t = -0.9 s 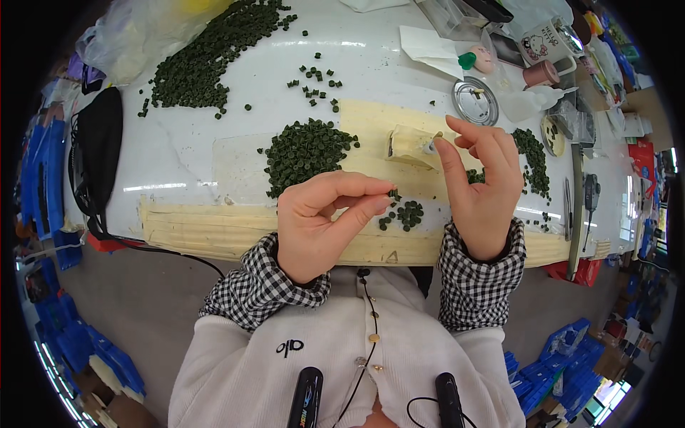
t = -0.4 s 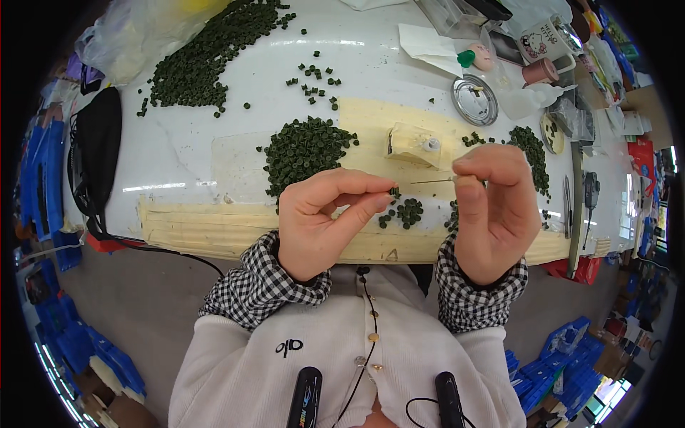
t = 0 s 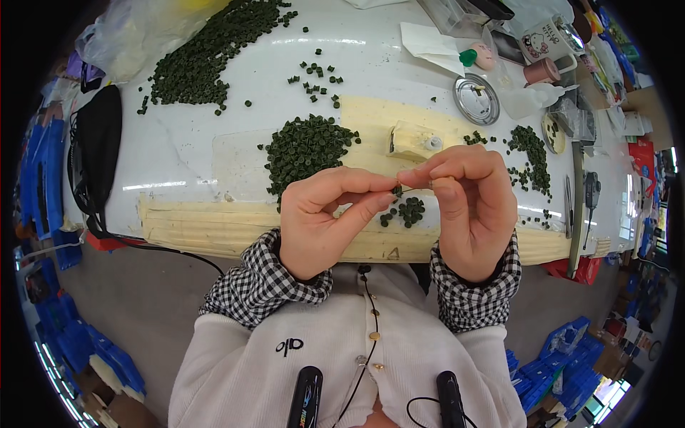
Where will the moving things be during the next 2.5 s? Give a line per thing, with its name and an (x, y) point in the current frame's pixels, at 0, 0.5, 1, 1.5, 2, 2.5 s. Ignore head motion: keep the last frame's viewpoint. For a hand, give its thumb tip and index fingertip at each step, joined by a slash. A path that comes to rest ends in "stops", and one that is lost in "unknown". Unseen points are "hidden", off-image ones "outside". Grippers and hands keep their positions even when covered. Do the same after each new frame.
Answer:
thin needle tool: (422, 188) (453, 136) (436, 134) stops
small dark green bead: (397, 190) (395, 189) (391, 186) (382, 191) (384, 193) hidden
left hand: (382, 204)/(388, 183) (381, 203)/(389, 182) (376, 195)/(383, 178) (360, 191)/(383, 180) (362, 191)/(387, 183) unknown
right hand: (434, 178)/(435, 166) (471, 131)/(474, 130) (453, 140)/(458, 127) (411, 201)/(421, 188) (406, 205)/(419, 194) unknown

